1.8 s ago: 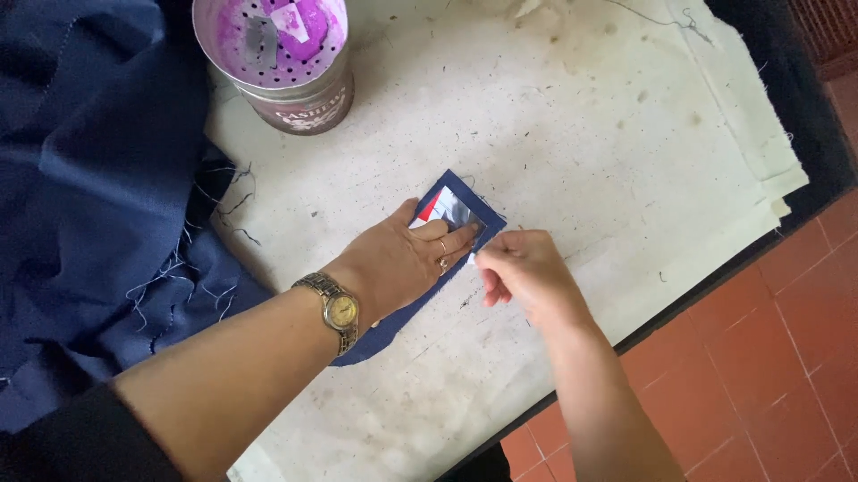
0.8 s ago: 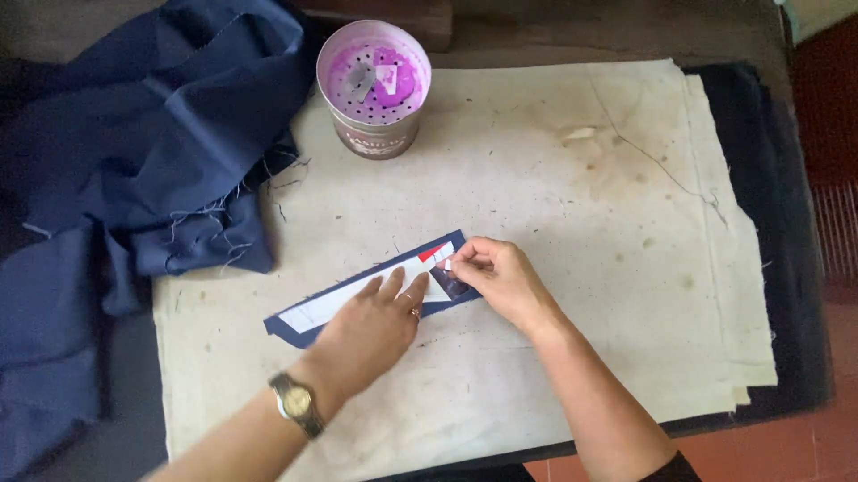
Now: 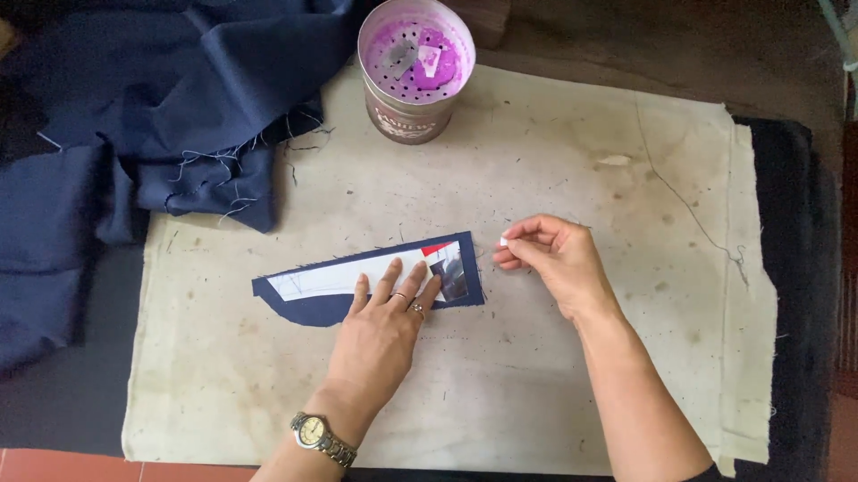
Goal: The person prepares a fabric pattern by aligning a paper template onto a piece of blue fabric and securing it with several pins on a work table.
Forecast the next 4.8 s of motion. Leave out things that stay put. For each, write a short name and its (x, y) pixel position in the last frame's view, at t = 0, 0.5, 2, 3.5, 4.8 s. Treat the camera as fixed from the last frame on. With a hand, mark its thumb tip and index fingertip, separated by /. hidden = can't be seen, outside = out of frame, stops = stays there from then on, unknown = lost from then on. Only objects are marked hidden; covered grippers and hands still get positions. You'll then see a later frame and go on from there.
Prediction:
small white tailor's chalk: (504, 242) (482, 237) (436, 237) (458, 296) (468, 296)
right hand: (505, 241)/(503, 240) (482, 238)/(479, 240) (439, 236)/(443, 246) (463, 299)/(463, 299) (466, 293)/(471, 300)

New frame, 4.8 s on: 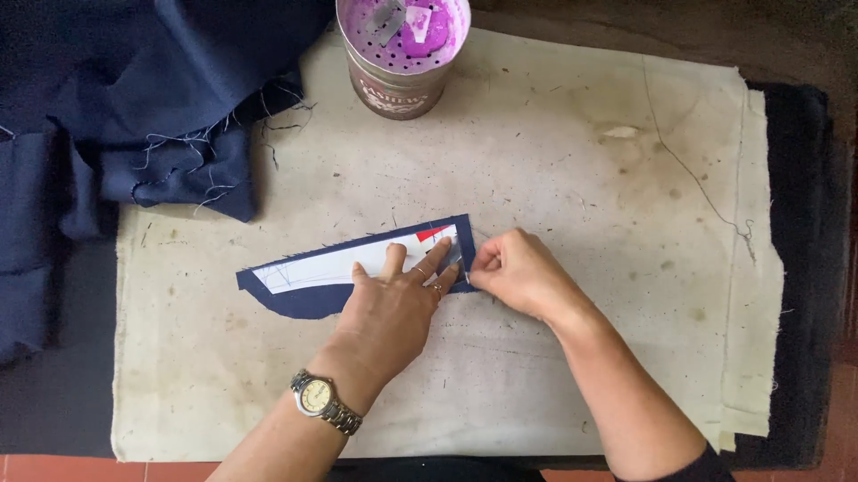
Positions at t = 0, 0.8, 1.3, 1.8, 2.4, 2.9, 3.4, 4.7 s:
white paper template with red and dark end: (359, 261) (359, 261) (359, 261) (359, 261) (359, 261) (359, 261) (359, 261) (380, 268)
small white tailor's chalk: (468, 277) (457, 221) (465, 269) (456, 219) (431, 220) (454, 219) (459, 269) (520, 264)
left hand: (416, 314)/(445, 276) (417, 319)/(446, 275) (418, 318)/(447, 274) (419, 318)/(447, 273) (411, 318)/(447, 271) (412, 316)/(447, 271) (396, 305)/(429, 274) (362, 279)/(354, 245)
right hand: (466, 275)/(471, 282) (464, 223)/(463, 228) (464, 264)/(469, 272) (459, 220)/(460, 225) (440, 214)/(442, 221) (456, 215)/(470, 216) (466, 271)/(466, 273) (526, 264)/(523, 268)

